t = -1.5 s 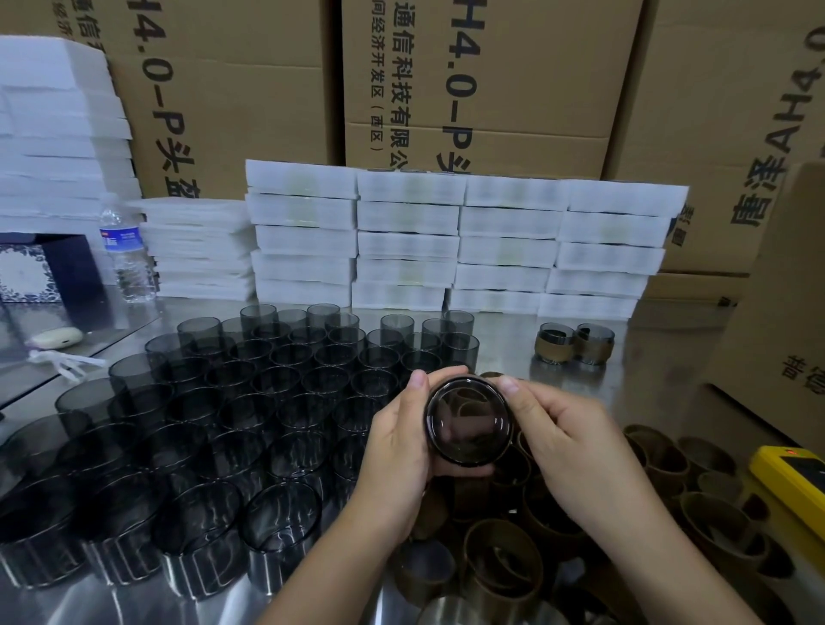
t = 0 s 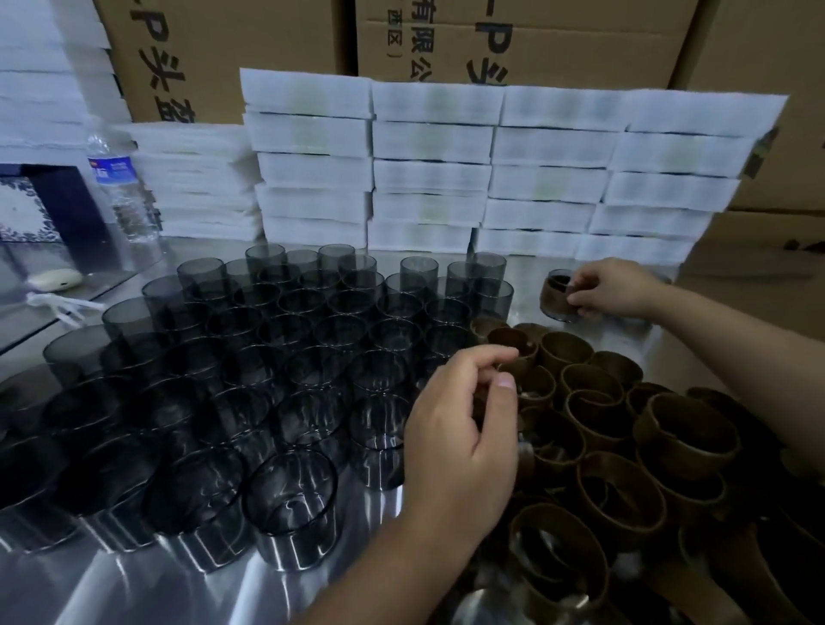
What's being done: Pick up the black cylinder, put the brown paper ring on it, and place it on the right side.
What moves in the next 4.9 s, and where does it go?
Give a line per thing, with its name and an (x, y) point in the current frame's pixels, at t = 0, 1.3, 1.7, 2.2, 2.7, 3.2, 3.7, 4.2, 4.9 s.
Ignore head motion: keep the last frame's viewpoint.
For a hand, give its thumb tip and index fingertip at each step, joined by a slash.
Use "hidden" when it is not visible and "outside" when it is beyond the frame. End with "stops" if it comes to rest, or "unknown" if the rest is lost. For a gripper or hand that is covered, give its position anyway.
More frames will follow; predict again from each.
smoky black cylinder with brown ring: (561, 295) hidden (587, 305) stops
smoky black cylinder: (490, 302) (511, 298) (591, 279) hidden (541, 434) (508, 397) (512, 404) hidden hidden
brown paper ring: hidden hidden hidden hidden (705, 440) (670, 416) (650, 364) (526, 378) (477, 347)
left hand: (512, 375)/(534, 355) (512, 380)/(498, 320) (513, 370)/(475, 309) (542, 400)/(541, 331) (437, 312)/(463, 314) (398, 318)/(443, 305) (415, 318)/(446, 309) (511, 351)/(473, 302) (493, 361)/(448, 296)
right hand: (568, 297)/(569, 296) (514, 295)/(515, 289) (567, 256)/(564, 264) (589, 397)/(521, 403) (739, 468)/(644, 369) (649, 394)/(658, 391) (625, 312)/(614, 321) (488, 346)/(470, 327) (504, 374)/(481, 288)

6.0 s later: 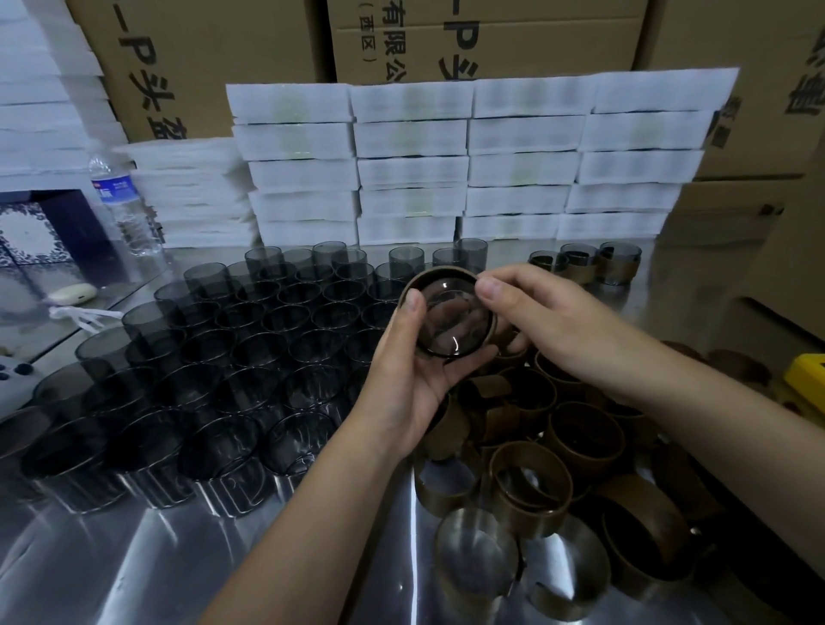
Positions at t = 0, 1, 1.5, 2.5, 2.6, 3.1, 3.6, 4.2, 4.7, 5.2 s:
smoky black cylinder: (450, 313) (448, 319) (453, 321) (653, 268) (653, 289) (638, 278) (660, 260) stops
brown paper ring: (452, 311) (452, 318) (456, 321) (653, 277) (653, 297) (638, 286) (652, 276) stops
smoky black cylinder: hidden hidden hidden (432, 357) (432, 357) (432, 357) (432, 357) (435, 320) (489, 289) (445, 319)
left hand: (438, 275)/(468, 283) (397, 282)/(469, 295) (399, 284)/(466, 297) (410, 307)/(431, 294) (414, 309)/(441, 300) (392, 304)/(423, 296) (374, 302)/(393, 294) (386, 296)/(395, 284) (467, 316)/(435, 265) (453, 308)/(449, 291)
right hand: (482, 279)/(458, 289) (484, 275)/(457, 290) (487, 270)/(455, 283) (646, 280)/(656, 275) (648, 300)/(661, 294) (665, 280)/(635, 275) (455, 341)/(444, 332) (441, 306)/(443, 313) (524, 274)/(504, 286) (493, 302)/(478, 302)

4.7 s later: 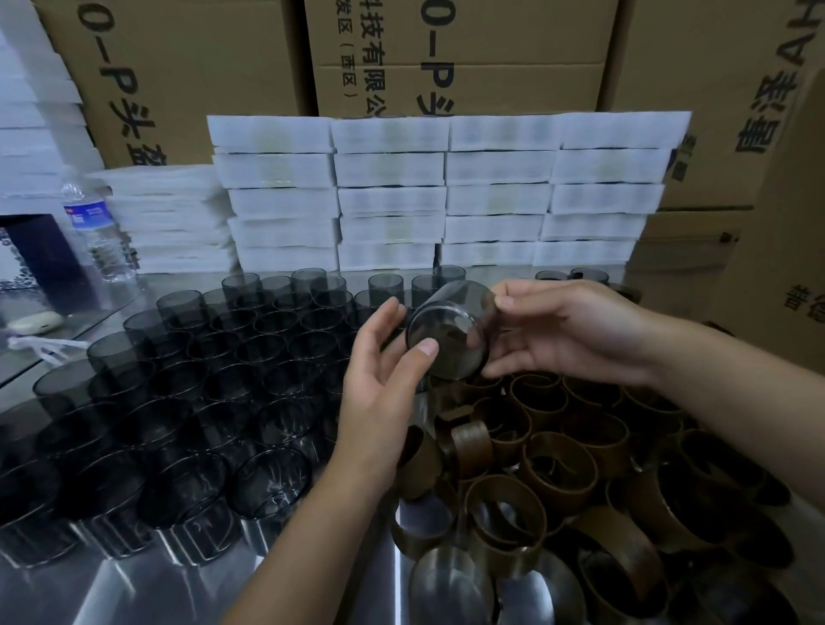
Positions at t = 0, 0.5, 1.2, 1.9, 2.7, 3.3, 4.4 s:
smoky black cylinder: (454, 330) (413, 358) (392, 352) (386, 355) (413, 351) (431, 348) (447, 366)
brown paper ring: (538, 396) (538, 396) (537, 395) (539, 326) (488, 315) (443, 351) (452, 362)
left hand: (439, 350)/(409, 297) (425, 342)/(424, 322) (396, 322)/(425, 331) (406, 318)/(406, 306) (378, 314)/(424, 323) (445, 365)/(429, 312) (437, 355)/(450, 316)
right hand: (494, 308)/(475, 319) (466, 334)/(451, 334) (526, 407)/(532, 413) (500, 301)/(563, 339) (486, 334)/(509, 351) (441, 405)/(432, 293) (471, 340)/(450, 333)

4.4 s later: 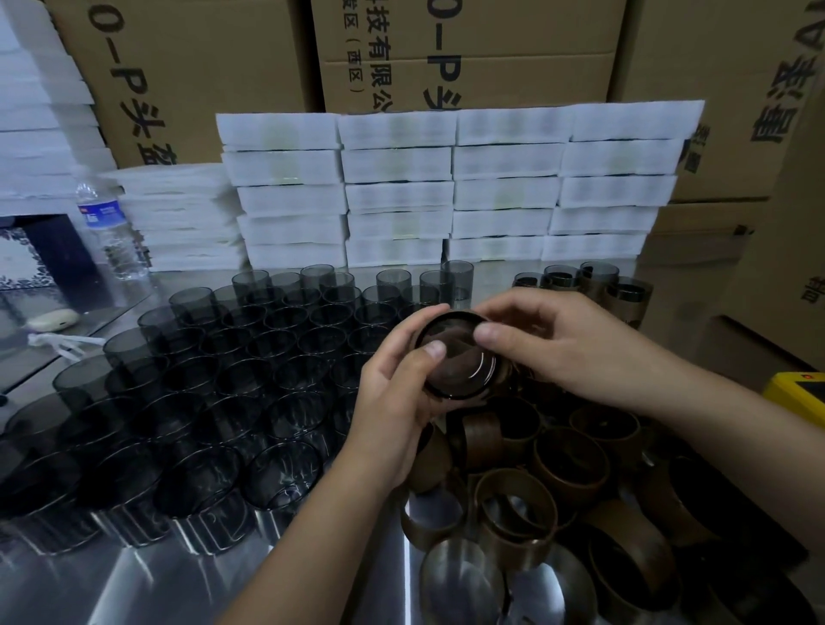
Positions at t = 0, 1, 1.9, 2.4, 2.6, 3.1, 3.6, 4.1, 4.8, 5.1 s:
brown paper ring: (463, 353) (478, 351) (591, 313) (587, 315) (578, 310) (590, 307) stops
smoky black cylinder: (456, 280) (456, 280) (456, 280) (456, 280) (456, 280) (456, 280) (448, 273) (470, 285) (514, 259) (514, 342)
left hand: (446, 349)/(459, 310) (433, 326)/(452, 295) (415, 337)/(448, 340) (437, 344)/(467, 352) (438, 345)/(469, 354) (437, 349)/(468, 357) (448, 352)/(478, 357) (448, 354)/(476, 360) (451, 356)/(460, 331) (481, 365)/(451, 294)
right hand: (481, 333)/(459, 327) (495, 297)/(455, 311) (606, 319)/(605, 307) (606, 317)/(601, 293) (597, 307)/(584, 289) (492, 277)/(479, 248) (465, 287)/(442, 260) (474, 300)/(469, 300) (498, 249)/(498, 235) (491, 313)/(488, 322)

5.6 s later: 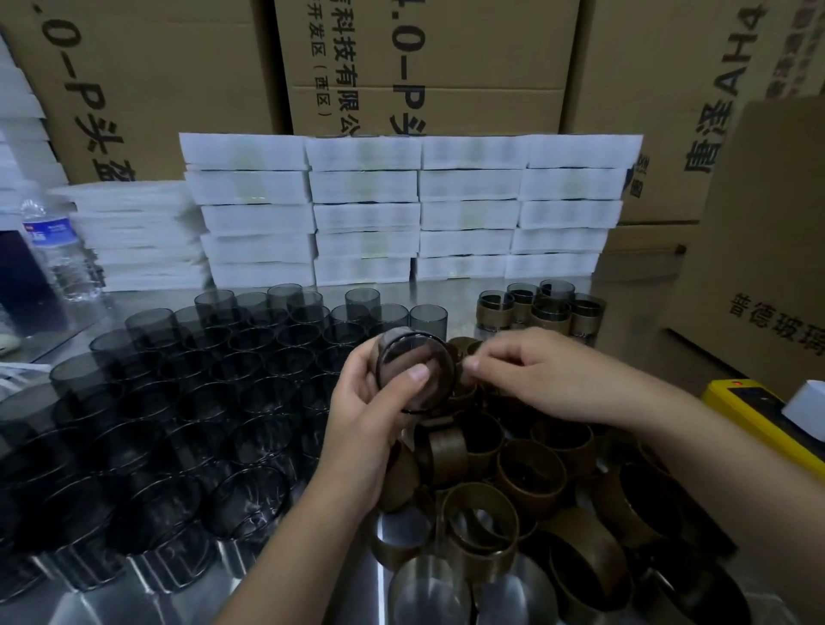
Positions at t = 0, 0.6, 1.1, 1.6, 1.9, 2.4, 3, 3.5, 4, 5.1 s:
smoky black cylinder: (412, 369) (389, 355) (409, 350) (419, 354) (423, 354) (414, 352) (422, 359) (418, 361) (430, 365) (477, 362)
brown paper ring: (492, 396) (485, 401) (505, 319) (470, 334) (481, 340) (449, 358) (438, 368) (441, 374) (444, 376) (452, 366)
left hand: (428, 378)/(414, 336) (387, 346)/(358, 304) (401, 350)/(395, 328) (386, 351)/(401, 332) (397, 355)/(406, 332) (450, 379)/(412, 321) (444, 392)/(407, 321) (444, 410)/(414, 326) (457, 417)/(426, 332) (436, 358)/(445, 337)
right hand: (453, 361)/(460, 388) (474, 398)/(481, 407) (503, 294)/(521, 339) (497, 350)/(477, 348) (488, 344)/(496, 369) (455, 394)/(462, 326) (450, 402)/(436, 301) (462, 377)/(441, 323) (468, 368)/(440, 334) (479, 324)/(434, 336)

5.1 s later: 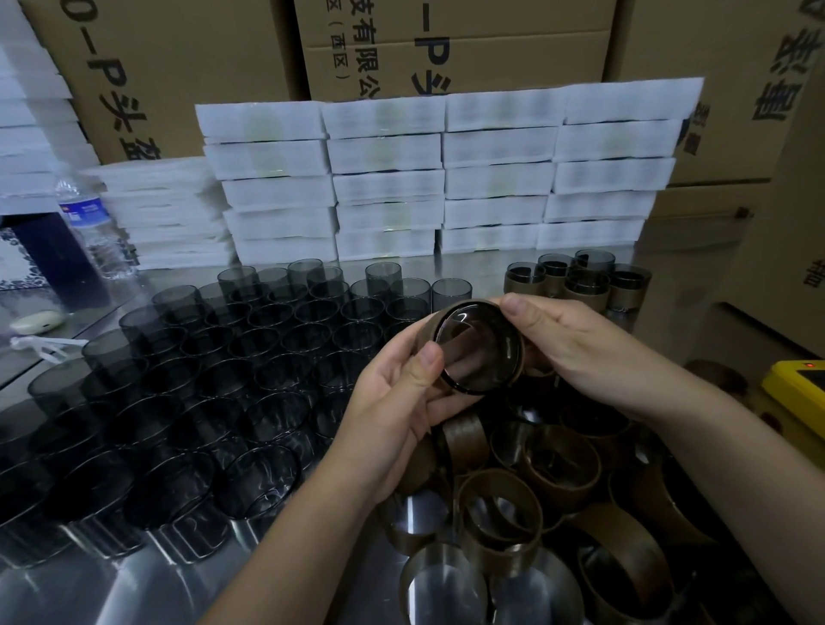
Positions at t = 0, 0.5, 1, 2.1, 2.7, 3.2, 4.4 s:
smoky black cylinder: (474, 347) (477, 342) (467, 334) (463, 349) (469, 355) (473, 356) (557, 294)
brown paper ring: (469, 345) (461, 339) (465, 333) (463, 345) (468, 350) (469, 351) (556, 305)
left hand: (449, 336)/(464, 313) (460, 340)/(451, 300) (439, 339)/(440, 286) (423, 382)/(451, 306) (441, 387)/(442, 311) (446, 389)/(443, 312) (497, 413)/(504, 396)
right hand: (501, 298)/(450, 311) (505, 292)/(453, 304) (487, 303)/(459, 297) (514, 349)/(459, 304) (512, 356)/(470, 309) (511, 359)/(471, 312) (564, 305)/(562, 296)

